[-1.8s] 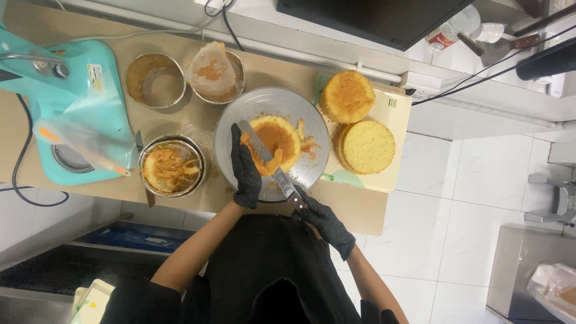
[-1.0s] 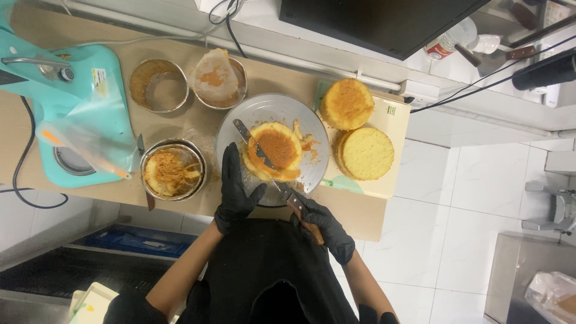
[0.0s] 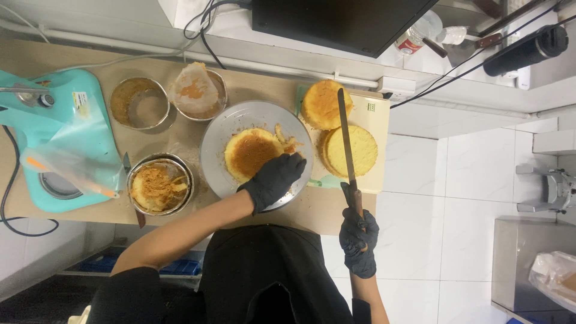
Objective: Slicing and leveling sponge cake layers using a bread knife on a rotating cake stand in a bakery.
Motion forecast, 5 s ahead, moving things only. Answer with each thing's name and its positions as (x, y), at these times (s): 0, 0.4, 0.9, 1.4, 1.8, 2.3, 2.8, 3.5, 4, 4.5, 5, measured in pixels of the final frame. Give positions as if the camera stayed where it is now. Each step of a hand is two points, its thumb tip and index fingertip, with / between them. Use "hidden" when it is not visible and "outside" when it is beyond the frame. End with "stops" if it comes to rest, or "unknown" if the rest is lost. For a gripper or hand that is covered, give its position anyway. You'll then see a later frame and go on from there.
bread knife with wooden handle: (350, 169) (354, 172) (351, 171) (348, 172) (342, 173) (340, 184) (318, 182) (273, 191) (329, 187) (300, 180) (301, 180)
sponge cake layer with browned top: (253, 155) (253, 155) (253, 155) (253, 155) (253, 155) (253, 155) (250, 153) (233, 131) (268, 148) (258, 148) (262, 147)
cake edge trimming strips: (288, 145) (292, 132) (296, 131) (207, 104) (188, 97) (198, 100) stops
left hand: (290, 174)/(299, 159) (285, 162)/(296, 128) (296, 135)/(299, 130) (219, 102)/(222, 98) (199, 98)/(189, 81) (220, 111)/(220, 107) (267, 180)/(273, 136) (235, 135)/(223, 99) (235, 147)/(249, 138) (257, 145)/(239, 116) (283, 165)/(274, 125)
right hand: (366, 212)/(350, 197) (369, 215)/(351, 196) (366, 214)/(349, 196) (363, 213)/(345, 191) (359, 214)/(341, 194) (353, 219)/(339, 197) (332, 220)/(325, 197) (289, 242)/(289, 204) (338, 236)/(340, 200) (309, 217)/(306, 189) (308, 215)/(307, 192)

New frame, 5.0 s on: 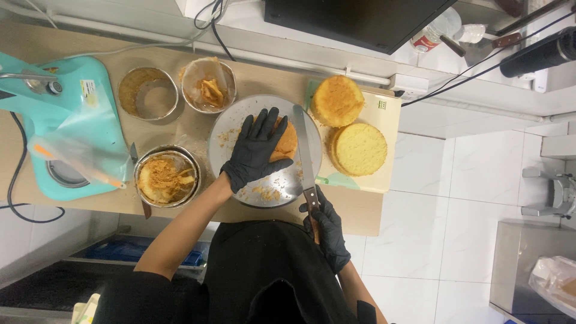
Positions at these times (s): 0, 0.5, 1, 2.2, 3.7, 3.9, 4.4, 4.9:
bread knife with wooden handle: (308, 176) (302, 160) (296, 163) (304, 201) (300, 198) (301, 198) (307, 209) (310, 206)
left hand: (290, 161)/(283, 120) (291, 160)/(281, 119) (292, 156)/(274, 115) (273, 140)/(259, 109) (241, 141)/(236, 129) (240, 143)/(229, 127) (243, 148)/(237, 132) (265, 159)/(245, 128)
right hand: (314, 213)/(313, 189) (309, 195)/(308, 172) (305, 195)/(304, 173) (322, 233)/(319, 212) (320, 233)/(315, 218) (323, 233)/(317, 217) (326, 242)/(322, 221) (327, 237)/(324, 217)

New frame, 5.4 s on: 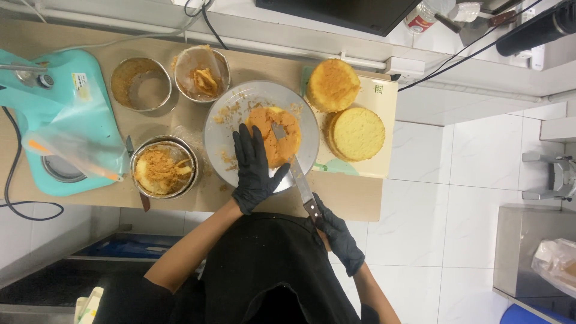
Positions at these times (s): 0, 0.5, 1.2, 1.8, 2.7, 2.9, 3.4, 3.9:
bread knife with wooden handle: (303, 189) (303, 180) (297, 192) (321, 180) (329, 175) (332, 172) (322, 169) (308, 172)
brown cake crust pieces: (273, 135) (273, 135) (273, 135) (275, 129) (255, 122) (211, 116) (147, 161) (157, 172)
left hand: (288, 165)/(255, 130) (275, 164)/(260, 130) (257, 170)/(239, 131) (302, 151)/(287, 106) (274, 125)/(270, 113) (224, 115)/(219, 107) (179, 164)/(152, 145) (290, 159)/(293, 117)
right hand: (318, 221)/(316, 197) (320, 214)/(316, 194) (320, 223)/(311, 203) (348, 219)/(329, 213) (352, 211)/(328, 194) (353, 212)/(332, 185) (332, 198)/(328, 180) (315, 201)/(315, 182)

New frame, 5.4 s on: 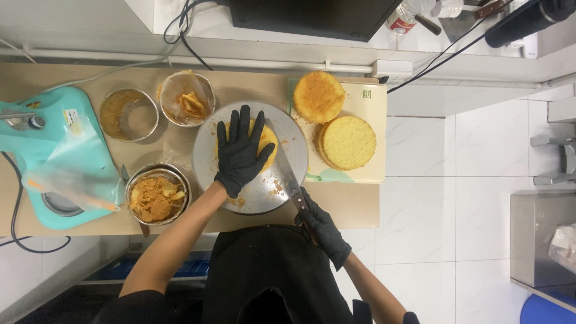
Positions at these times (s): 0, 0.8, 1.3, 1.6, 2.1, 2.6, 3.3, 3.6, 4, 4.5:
bread knife with wooden handle: (292, 183) (265, 167) (258, 180) (261, 169) (261, 180) (268, 185) (294, 191) (287, 187) (280, 182) (289, 179)
round metal cake turntable: (250, 157) (248, 150) (247, 150) (247, 151) (249, 148) stops
sponge cake layer with browned top: (249, 147) (242, 141) (240, 141) (240, 143) (241, 147) (247, 146) (256, 150) (260, 148) (261, 143) (261, 142)
left hand: (271, 146)/(259, 115) (270, 139)/(248, 108) (268, 137)/(236, 108) (264, 143)/(259, 107) (260, 133)/(241, 106) (261, 134)/(229, 112) (285, 160)/(275, 120) (291, 143)/(261, 109) (284, 136)/(256, 112) (253, 131)/(232, 113)
right hand: (303, 209)/(300, 189) (276, 194)/(275, 174) (265, 199)/(265, 178) (277, 192)/(272, 171) (274, 208)/(271, 187) (284, 214)/(279, 199) (323, 229)/(314, 209) (299, 219)/(298, 198) (291, 210)/(289, 192) (313, 212)/(306, 192)

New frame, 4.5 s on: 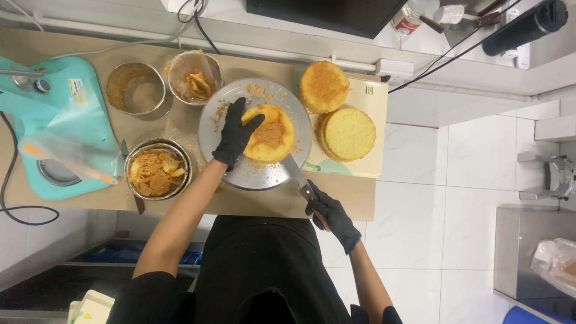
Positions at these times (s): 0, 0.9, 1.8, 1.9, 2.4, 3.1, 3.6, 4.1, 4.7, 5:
bread knife with wooden handle: (292, 169) (291, 166) (291, 170) (297, 175) (300, 176) (326, 172) (374, 173) (322, 182) (318, 171) (353, 171)
sponge cake layer with browned top: (266, 133) (268, 125) (264, 116) (265, 115) (273, 107) (307, 80) (330, 86) (328, 86) (328, 86) hidden
pale yellow sponge cake layer: hidden hidden hidden hidden (263, 125) (263, 125) (263, 125) (264, 122) (278, 116) (325, 79)
left hand: (261, 120)/(242, 100) (249, 122)/(241, 114) (251, 126)/(236, 119) (250, 128)/(236, 120) (218, 115)/(231, 108) (291, 83)/(288, 83) (323, 81)/(303, 72) (254, 113)/(245, 105) (271, 108)/(266, 97) (315, 70)/(316, 72)
right hand: (314, 203)/(308, 184) (304, 196)/(301, 179) (306, 202)/(304, 182) (315, 207)/(311, 189) (320, 207)/(309, 197) (344, 216)/(327, 195) (377, 210)/(365, 198) (331, 215)/(332, 190) (326, 205)/(328, 183) (348, 199)/(353, 182)

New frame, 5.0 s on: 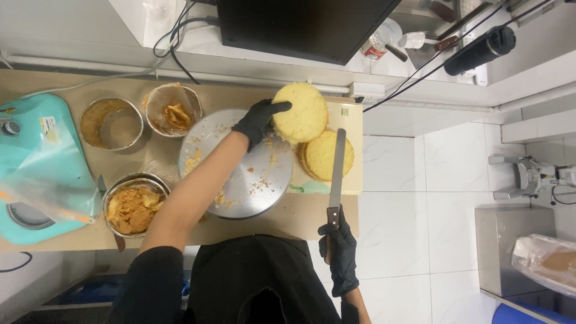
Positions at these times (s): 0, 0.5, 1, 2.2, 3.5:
bread knife with wooden handle: (335, 196) (319, 221) (295, 178) (273, 205) (254, 221)
left hand: (289, 105)/(291, 104) (242, 122)/(221, 103) (177, 179)/(198, 176) (183, 226)/(207, 206) (219, 223)/(242, 208)
right hand: (332, 225)/(336, 207) (322, 248)/(324, 230) (306, 199)/(302, 186) (290, 229)/(286, 213) (267, 245)/(263, 232)

